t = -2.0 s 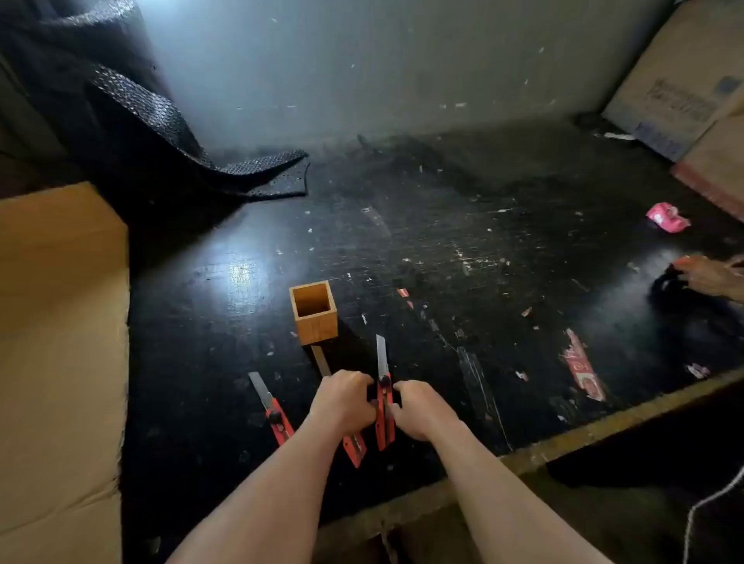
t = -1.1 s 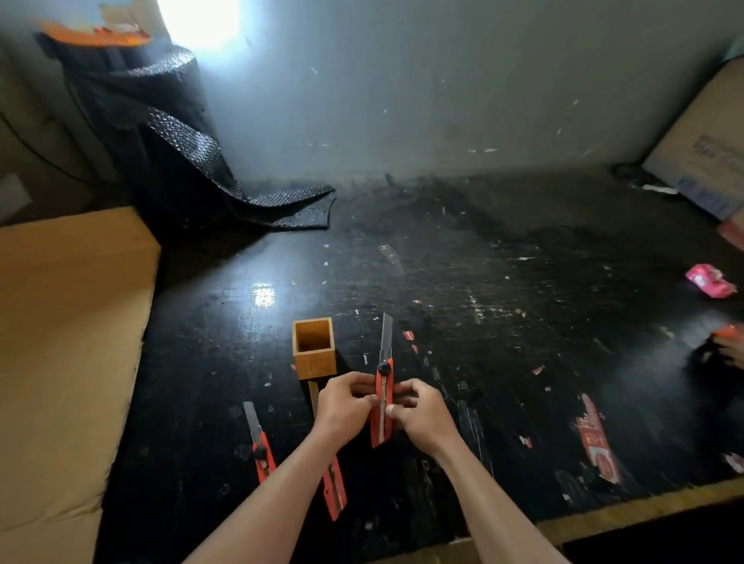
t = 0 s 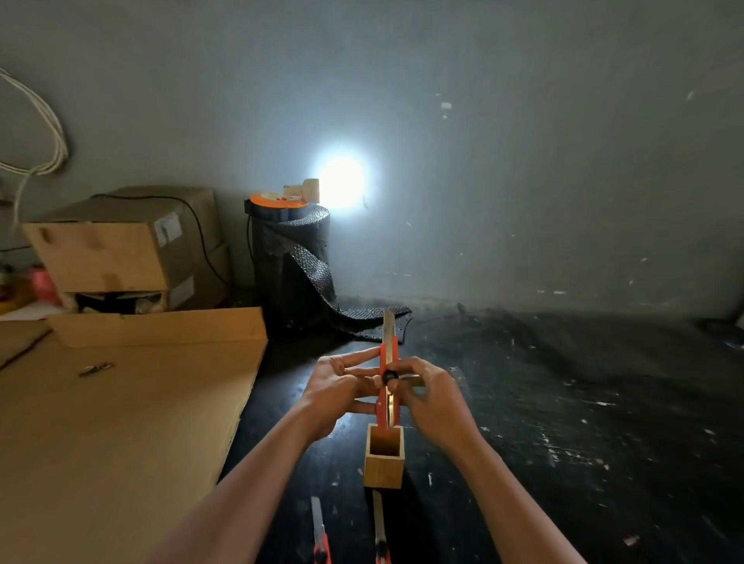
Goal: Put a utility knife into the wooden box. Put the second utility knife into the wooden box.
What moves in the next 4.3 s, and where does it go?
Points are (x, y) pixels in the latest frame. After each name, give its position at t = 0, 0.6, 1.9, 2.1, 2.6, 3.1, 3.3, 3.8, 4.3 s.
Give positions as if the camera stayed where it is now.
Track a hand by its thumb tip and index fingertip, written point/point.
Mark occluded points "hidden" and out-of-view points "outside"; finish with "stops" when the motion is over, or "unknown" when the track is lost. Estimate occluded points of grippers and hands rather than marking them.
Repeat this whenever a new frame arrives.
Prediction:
red utility knife: (388, 378) (390, 363) (398, 357) (396, 362) (400, 396) (389, 425) stops
red utility knife: (381, 547) (381, 547) (381, 547) (381, 547) (381, 547) (381, 547) (381, 547) (381, 547) (404, 518)
left hand: (383, 381)/(389, 351) (383, 368)/(389, 337) (391, 363)/(390, 330) (387, 372)/(389, 340) (385, 417)/(372, 388) (386, 455)/(384, 432) (386, 450)/(385, 428) (377, 453)/(368, 426) (380, 555)/(380, 539)
right hand: (391, 379)/(385, 369) (391, 395)/(388, 381) (394, 385)/(405, 379) (391, 386)/(403, 381) (404, 397)/(402, 390) (397, 418)/(394, 418) (399, 416)/(396, 416) (407, 427)/(410, 417) (399, 561)/(397, 544)

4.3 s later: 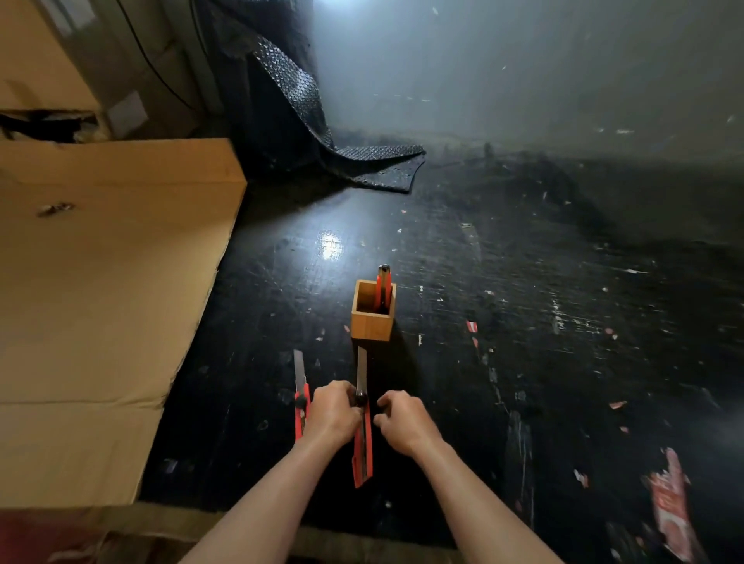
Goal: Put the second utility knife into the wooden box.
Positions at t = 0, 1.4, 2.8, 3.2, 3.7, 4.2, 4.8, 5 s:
red utility knife: (362, 421) (363, 248) (387, 221) (389, 216) (383, 220) (387, 209) (395, 196) (396, 195)
left hand: (358, 408)/(360, 393) (358, 265)/(373, 223) (379, 224)/(396, 183) (386, 199)/(397, 169) (380, 200)/(391, 167) (383, 194)/(390, 157) (388, 183)/(393, 147) (391, 184)/(396, 148)
right hand: (376, 414)/(377, 398) (372, 247)/(388, 214) (400, 221)/(391, 207) (401, 224)/(388, 208) (386, 266)/(379, 246) (384, 253)/(387, 229) (394, 246)/(387, 219) (389, 239)/(397, 225)

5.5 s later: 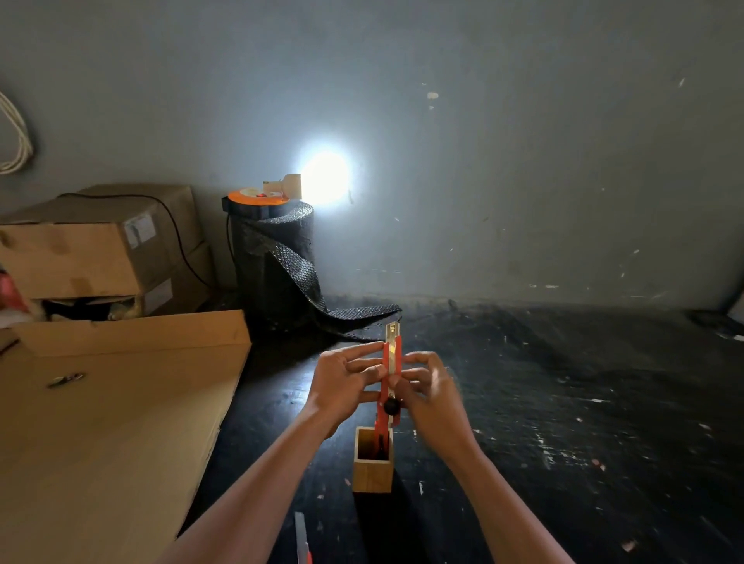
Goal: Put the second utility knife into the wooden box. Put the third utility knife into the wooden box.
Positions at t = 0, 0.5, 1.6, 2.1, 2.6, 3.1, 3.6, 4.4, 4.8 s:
red utility knife: (391, 376) (388, 403) (374, 439) (382, 446) stops
red utility knife: (302, 547) (302, 547) (302, 547) (302, 547) outside (299, 559) (323, 448) (342, 367) (350, 364)
left hand: (383, 371)/(386, 346) (368, 426)/(354, 400) (366, 457)/(361, 439) (315, 520)/(309, 495) outside outside/(310, 554) (336, 461)/(344, 434) (353, 374)/(357, 348) (358, 371)/(364, 345)
right hand: (390, 374)/(400, 358) (392, 397)/(392, 394) (378, 418)/(377, 410) (335, 490)/(336, 479) outside outside/(320, 557) (351, 454)/(354, 436) (361, 391)/(354, 381) (356, 394)/(363, 379)

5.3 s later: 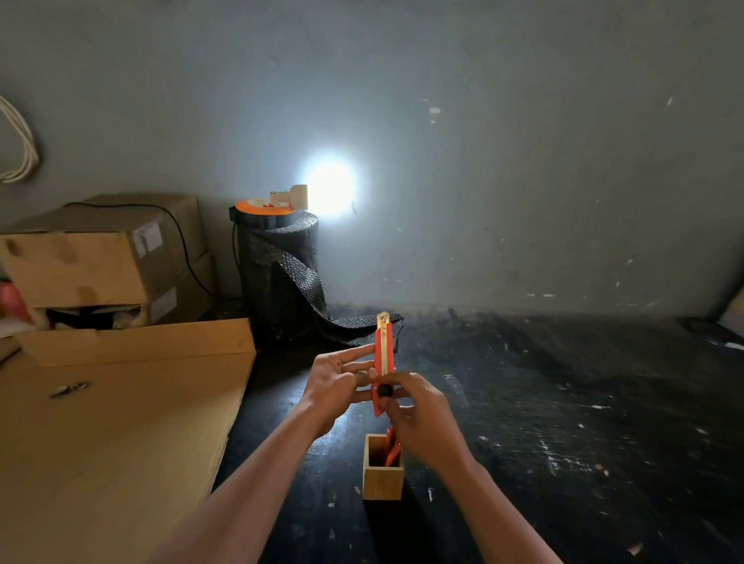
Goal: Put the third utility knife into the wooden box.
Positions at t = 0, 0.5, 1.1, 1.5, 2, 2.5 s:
red utility knife: (384, 364) (383, 364) (384, 373) (386, 388) (391, 412) (376, 433)
left hand: (376, 376)/(380, 348) (376, 377)/(380, 349) (376, 387)/(379, 357) (376, 406)/(382, 377) (373, 441)/(366, 421) (380, 470)/(375, 438)
right hand: (383, 400)/(379, 380) (383, 397)/(382, 384) (380, 406)/(388, 400) (379, 408)/(393, 409) (396, 404)/(396, 396) (380, 414)/(381, 418)

